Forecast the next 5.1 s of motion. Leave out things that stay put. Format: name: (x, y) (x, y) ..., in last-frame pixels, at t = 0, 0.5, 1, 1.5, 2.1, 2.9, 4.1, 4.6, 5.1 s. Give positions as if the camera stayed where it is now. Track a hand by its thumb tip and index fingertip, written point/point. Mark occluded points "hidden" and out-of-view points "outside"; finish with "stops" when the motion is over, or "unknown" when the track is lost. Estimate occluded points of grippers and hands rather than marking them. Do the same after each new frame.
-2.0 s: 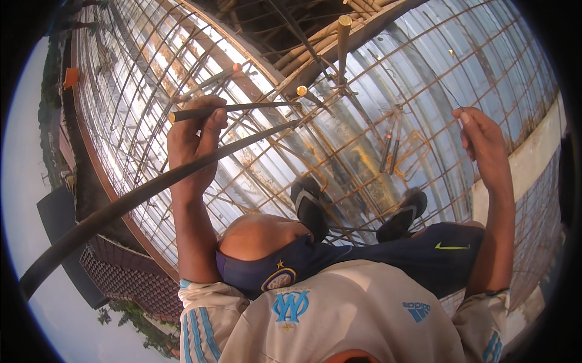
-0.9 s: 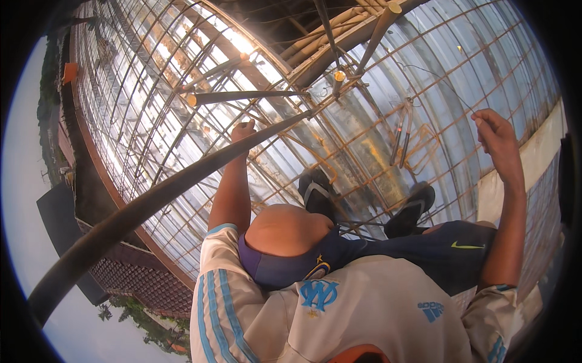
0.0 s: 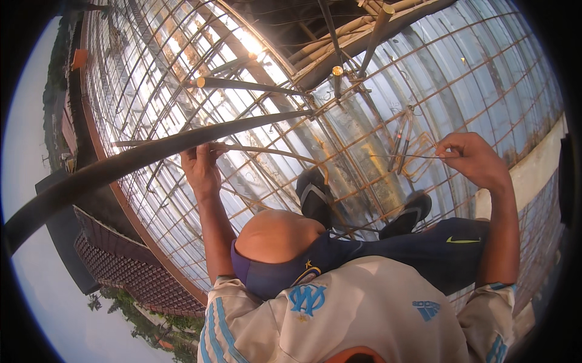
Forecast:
hooked steel rebar rod: (227, 147) (84, 84) (135, 3) (277, 22) (302, 29) (305, 39) (316, 41) (309, 38) (309, 37)
thin tie wire: (409, 156) (432, 127) (434, 126) (437, 127) (430, 136) (432, 129) (423, 123) (423, 119) (383, 120)
left hand: (201, 140)/(200, 133) (22, 144)/(26, 131) (116, 10)/outside (287, 25)/(292, 20) (316, 53)/(321, 49) (317, 64)/(320, 58) (322, 73)/(324, 67) stops
right hand: (446, 158)/(445, 157) (457, 148)/(458, 149) (459, 149)/(461, 152) (459, 149)/(463, 153) (456, 156)/(457, 154) (452, 146)/(449, 150) (432, 137)/(433, 140) (431, 132)/(432, 136) (390, 133)/(387, 135)

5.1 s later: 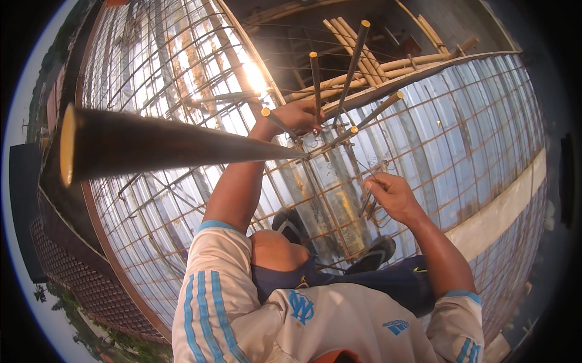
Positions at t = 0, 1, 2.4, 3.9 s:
hooked steel rebar rod: (316, 91) (304, 110) (319, 89) (310, 88)
thin tie wire: (366, 171) (319, 140) (347, 161) (340, 120)
right hand: (370, 181)/(366, 183) (312, 148)/(319, 144) (331, 176)/(330, 177) (350, 139)/(348, 123)

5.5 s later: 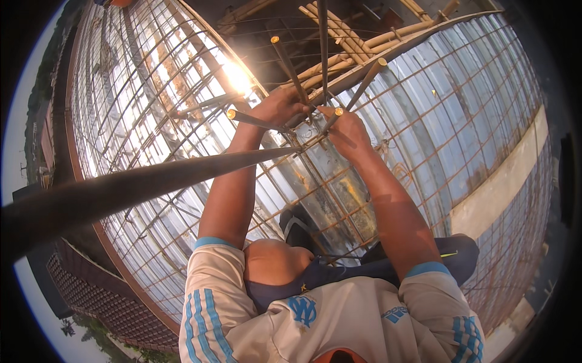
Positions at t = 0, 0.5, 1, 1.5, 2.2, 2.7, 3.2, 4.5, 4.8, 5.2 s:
hooked steel rebar rod: (294, 77) (296, 78) (297, 77) (295, 78) (295, 78) (300, 72) (318, 63) (311, 70) (295, 82) (284, 91)
thin tie wire: (315, 113) (312, 116) (312, 114) (310, 116) (317, 126) (310, 115) (317, 110) (309, 113) (328, 122) (326, 115)
left hand: (307, 108)/(307, 103) (309, 109)/(309, 104) (308, 110)/(311, 106) (308, 111)/(311, 109) (307, 112)/(310, 109) (310, 109)/(312, 107) (316, 106)/(316, 106) (309, 116)/(315, 109) (308, 117)/(310, 112) (309, 119)/(308, 116)
right hand: (325, 118)/(315, 109) (327, 123)/(322, 119) (328, 124)/(322, 121) (326, 124)/(324, 123) (328, 140)/(336, 119) (306, 134)/(311, 122) (313, 120)/(318, 115) (317, 139)/(313, 121) (347, 143)/(343, 127) (340, 138)/(339, 131)

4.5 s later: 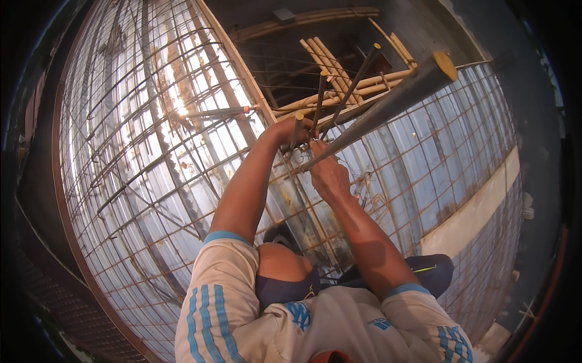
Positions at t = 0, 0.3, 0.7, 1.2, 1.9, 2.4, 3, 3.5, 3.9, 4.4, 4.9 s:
hooked steel rebar rod: (319, 102) (304, 109) (294, 116) (289, 115) (290, 111) (295, 107) (308, 102) (310, 101) (309, 102) (314, 99) (320, 96)
thin tie wire: (314, 139) (329, 149) (326, 142) (322, 140) (339, 147) (320, 148) (320, 148) (320, 148) hidden hidden hidden
pincers with black and orange handles: (373, 196) (373, 196) (373, 196) (373, 196) (373, 196) (360, 195) (359, 193) (375, 180) (366, 174) (365, 169) (354, 156)
left hand: (310, 141)/(316, 136) (310, 142)/(312, 138) (312, 144)/(310, 141) (308, 143)/(311, 142) (311, 144)/(311, 140) (312, 142)/(311, 140) (314, 142)/(315, 137) (312, 142)/(313, 135) (309, 129)/(315, 129) (315, 130)/(315, 130) (314, 126)/(315, 129)
right hand: (317, 162)/(317, 146) (343, 168)/(341, 154) (336, 164)/(336, 158) (332, 147)/(332, 139) (354, 151)/(350, 146) (349, 207)/(362, 207) (350, 202)/(355, 202) (381, 199)/(374, 186) (381, 201)/(370, 174) (379, 194)/(366, 168) (365, 180)/(354, 163)

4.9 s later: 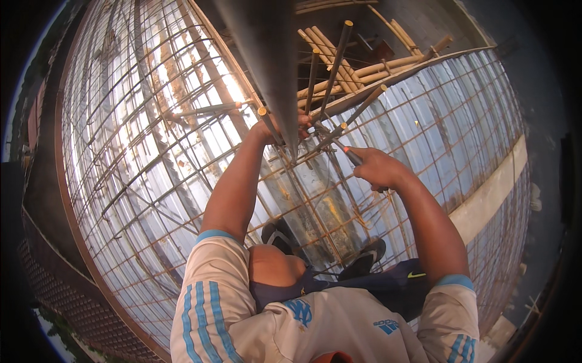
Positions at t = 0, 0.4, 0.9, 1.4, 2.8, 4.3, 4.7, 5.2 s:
pincers with black and orange handles: (345, 149) (345, 160) (342, 160) (341, 154) (341, 157) (342, 159) (344, 149) (342, 149)
right hand: (359, 174)/(350, 155) (357, 179)/(351, 174) (354, 181)/(344, 171) (353, 174)/(348, 164) (347, 183)/(355, 175) (357, 161)/(356, 151) (358, 159)/(359, 154) (356, 161)/(356, 151)

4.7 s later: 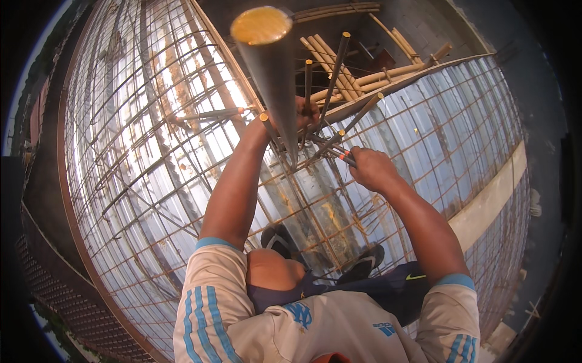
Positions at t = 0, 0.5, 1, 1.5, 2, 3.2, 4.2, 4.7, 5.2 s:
hooked steel rebar rod: (308, 93) (305, 96) (302, 101) (301, 100) (298, 102) stops
right hand: (357, 165)/(358, 160) (354, 166)/(354, 156) (354, 164)/(355, 163) (350, 176)/(354, 172) (349, 176)/(354, 173) (350, 177)/(349, 173) (348, 163)/(353, 156) (349, 169)/(351, 160) (339, 172)/(348, 178)

